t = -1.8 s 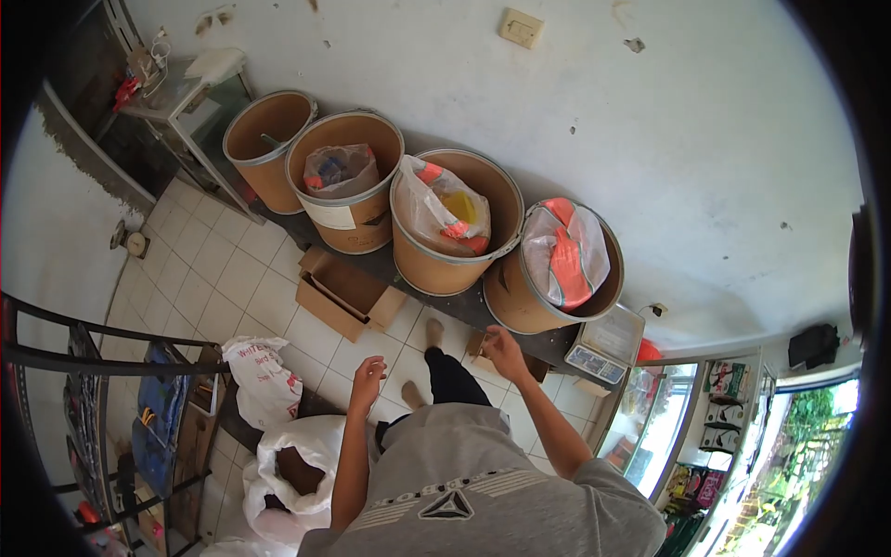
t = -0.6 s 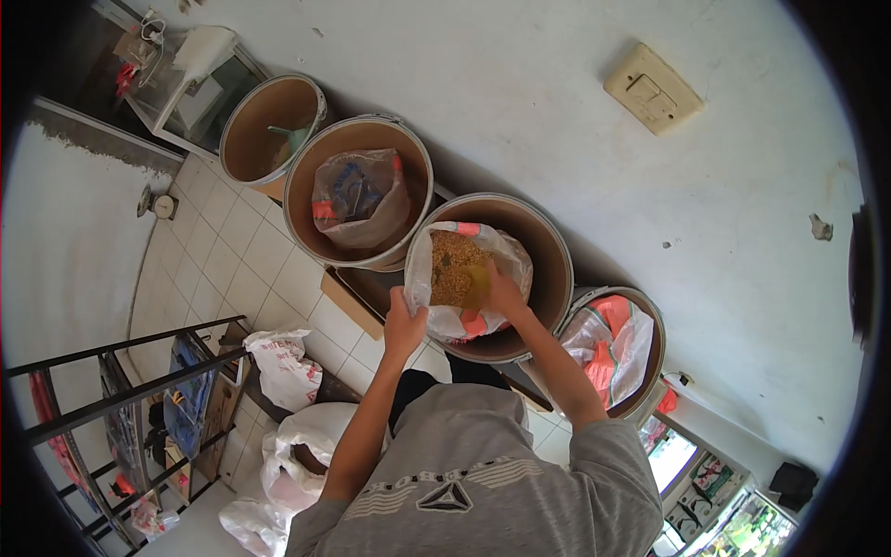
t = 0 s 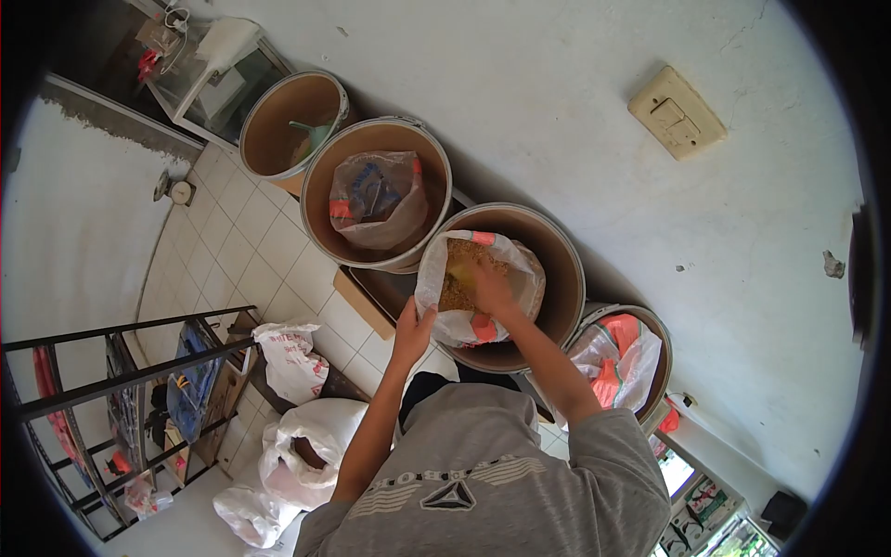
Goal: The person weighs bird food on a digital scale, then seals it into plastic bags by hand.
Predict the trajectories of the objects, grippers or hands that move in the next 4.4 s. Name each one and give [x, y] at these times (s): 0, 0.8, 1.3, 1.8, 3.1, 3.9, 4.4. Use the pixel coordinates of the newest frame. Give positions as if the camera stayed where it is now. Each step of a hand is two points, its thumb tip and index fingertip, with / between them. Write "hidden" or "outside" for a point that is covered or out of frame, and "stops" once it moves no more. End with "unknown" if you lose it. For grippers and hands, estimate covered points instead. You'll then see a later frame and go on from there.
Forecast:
yellow plastic scoop: [465, 274] [457, 265] [482, 282] [490, 265] [481, 275] [480, 265] [464, 263]
left hand: [432, 306]/[430, 299] [422, 299]/[428, 300] [426, 300]/[428, 297] [427, 301]/[429, 299] [421, 300]/[425, 289] [419, 304]/[423, 293] [412, 309]/[420, 298]
right hand: [471, 289]/[470, 259] [458, 283]/[465, 250] [489, 305]/[483, 275] [504, 283]/[508, 257] [496, 288]/[499, 267] [486, 285]/[490, 250] [474, 272]/[472, 249]

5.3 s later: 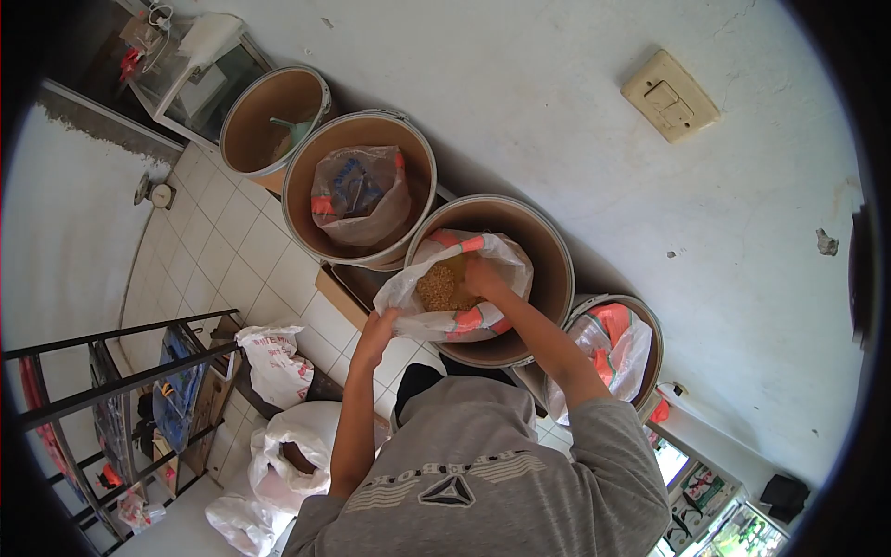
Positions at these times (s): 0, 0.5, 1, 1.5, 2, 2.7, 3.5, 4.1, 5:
yellow plastic scoop: [452, 274] [461, 294] [451, 283] [456, 275] [458, 287] [454, 279] [458, 273] hidden hidden
left hand: [398, 310]/[401, 303] [420, 321]/[421, 307] [402, 306]/[407, 296] [395, 302]/[395, 287] [408, 308]/[404, 291] [390, 303]/[390, 291] [353, 303]/[354, 291] [257, 336]/[262, 327] [171, 326]/[177, 319]
right hand: [462, 277]/[464, 257] [468, 284]/[468, 269] [476, 284]/[466, 273] [479, 278]/[476, 270] [471, 283]/[472, 268] [475, 280]/[474, 275] [490, 264]/[489, 260] [316, 298]/[320, 294] [190, 293]/[195, 291]

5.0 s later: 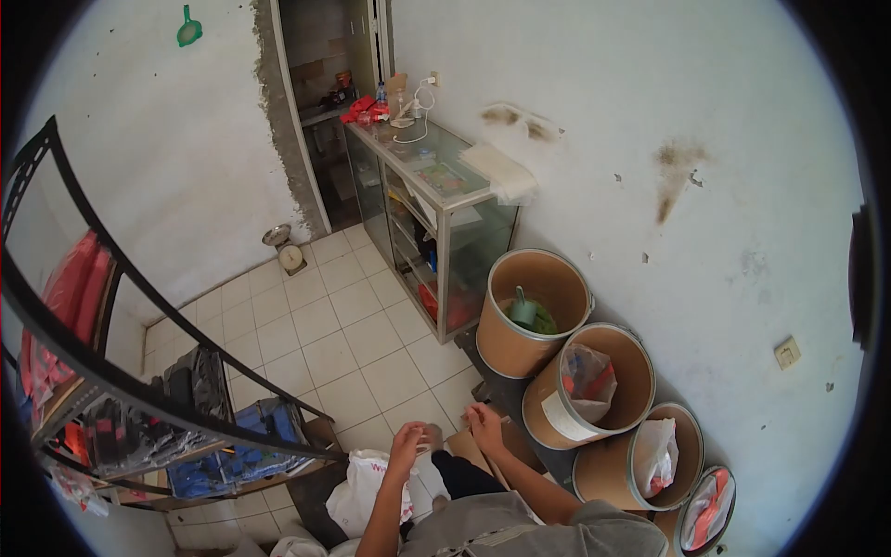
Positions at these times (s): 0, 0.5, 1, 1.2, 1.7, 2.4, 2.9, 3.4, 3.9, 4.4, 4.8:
small clear plastic bag: hidden hidden hidden hidden [492, 158] [484, 150] [484, 143] [522, 189] [550, 236] [551, 310] [513, 362]
left hand: [419, 429]/[425, 425] [422, 273]/[428, 273] [457, 190]/[462, 194] [472, 170]/[475, 168] [472, 161]/[474, 160] [481, 137]/[481, 138] [488, 126]/[489, 127] [502, 155]/[508, 155] [544, 192]/[545, 194] [541, 320]/[553, 311] [516, 367]/[543, 370]
right hand: [470, 409]/[467, 409] [481, 264]/[481, 260] [504, 226]/[504, 223] [504, 194]/[507, 189] [508, 182]/[508, 182] [496, 171]/[510, 160] [488, 171]/[501, 155] [552, 200]/[553, 203] [581, 262]/[580, 265] [572, 304]/[564, 316] [539, 367]/[528, 378]

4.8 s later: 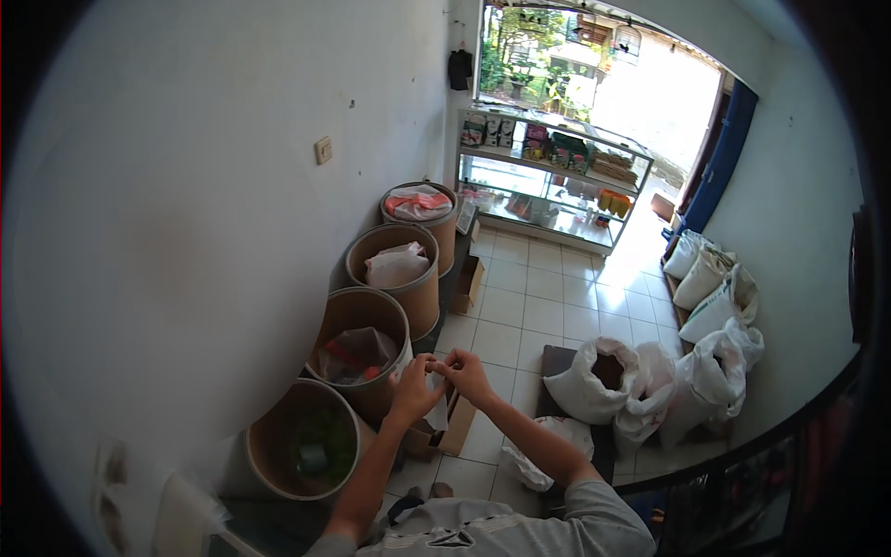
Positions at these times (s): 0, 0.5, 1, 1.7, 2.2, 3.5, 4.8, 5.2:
small clear plastic bag: [433, 397] [479, 390] [492, 400] [547, 380] [574, 364] [525, 251] [468, 242] [445, 248]
left hand: [447, 383]/[434, 361] [468, 384]/[467, 376] [480, 381]/[479, 378] [527, 354]/[531, 360] [561, 350]/[567, 358] [504, 242]/[512, 241] [456, 246]/[462, 244] [432, 250]/[437, 249]
right hand: [434, 365]/[447, 370] [495, 373]/[508, 376] [509, 420]/[511, 415] [570, 369]/[571, 372] [594, 337]/[591, 344] [544, 228]/[542, 226] [478, 233]/[467, 228] [453, 241]/[442, 240]

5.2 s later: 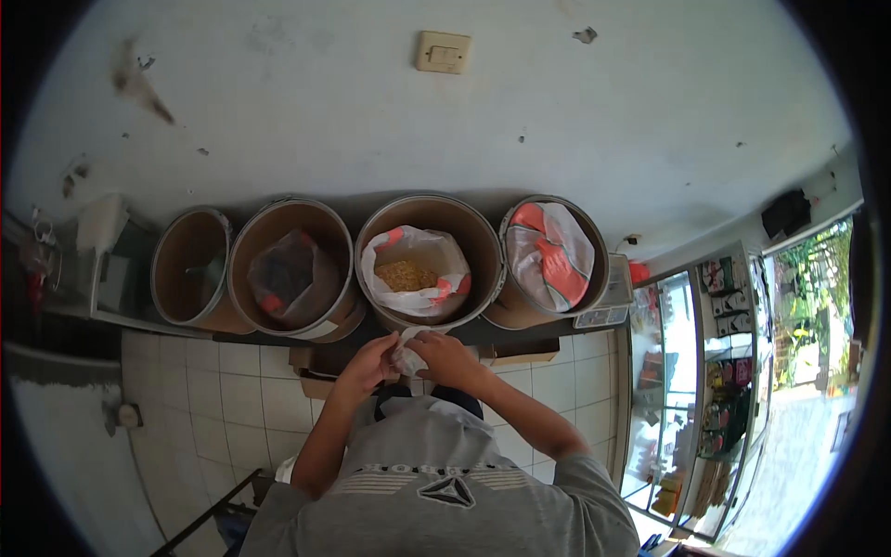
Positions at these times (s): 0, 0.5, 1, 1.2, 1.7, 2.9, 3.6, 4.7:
yellow plastic scoop: [404, 276] [400, 275] [392, 282] [395, 279] [417, 257] [529, 253] [523, 237] [435, 239]
small clear plastic bag: [408, 354] [365, 347] [352, 385] [342, 381] [312, 276] [492, 229] [480, 242] [383, 257]
left hand: [395, 334]/[407, 341] [340, 354]/[348, 359] [338, 402]/[347, 404] [325, 399]/[335, 401] [271, 305]/[285, 304] [505, 223]/[509, 227] [494, 232]/[499, 223] [370, 256]/[368, 242]
right hand: [418, 365]/[412, 348] [416, 263]/[416, 258] [410, 281]/[410, 271] [410, 274]/[412, 264] [442, 253]/[437, 244] [557, 259]/[560, 248] [547, 236]/[555, 214] [446, 235]/[451, 212]

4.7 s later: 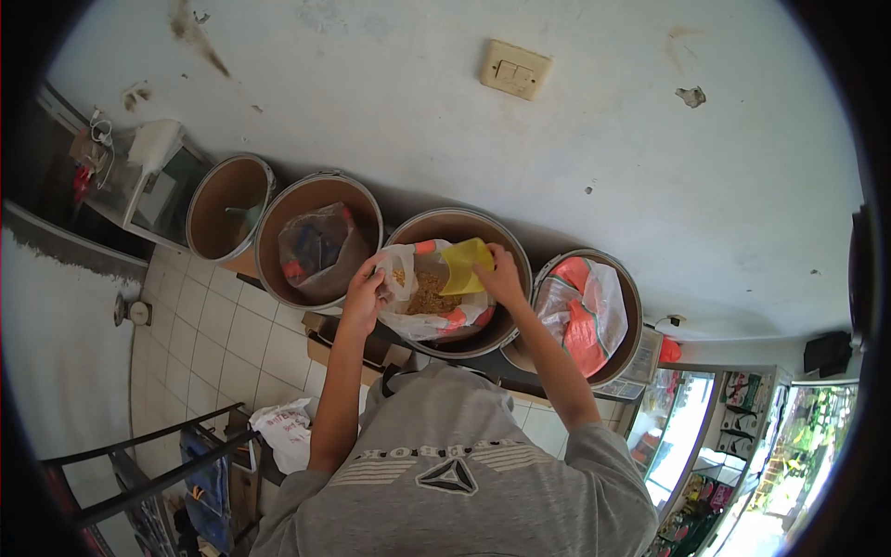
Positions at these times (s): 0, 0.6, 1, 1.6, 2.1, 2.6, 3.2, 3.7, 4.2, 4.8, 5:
yellow plastic scoop: [465, 266] [438, 289] [440, 284] [442, 289] [440, 288] [441, 287] [469, 273] [470, 279] stops
small clear plastic bag: [397, 274] [382, 281] [382, 282] [384, 282] [386, 285] [386, 286] [405, 281] [421, 286] stops
left hand: [383, 270]/[387, 254] [363, 281]/[365, 265] [364, 283]/[365, 267] [368, 285]/[369, 270] [369, 288]/[371, 274] [370, 288]/[371, 272] [395, 278]/[397, 263] [422, 278]/[428, 261] [422, 282]/[429, 266] [417, 284]/[422, 267] [416, 284]/[421, 267]
right hand: [476, 266]/[489, 244] [452, 298]/[463, 285] [453, 285]/[464, 268] [457, 293]/[469, 277] [461, 291]/[465, 276] [457, 290]/[455, 282] [501, 280]/[493, 269] [507, 279]/[508, 256] stops

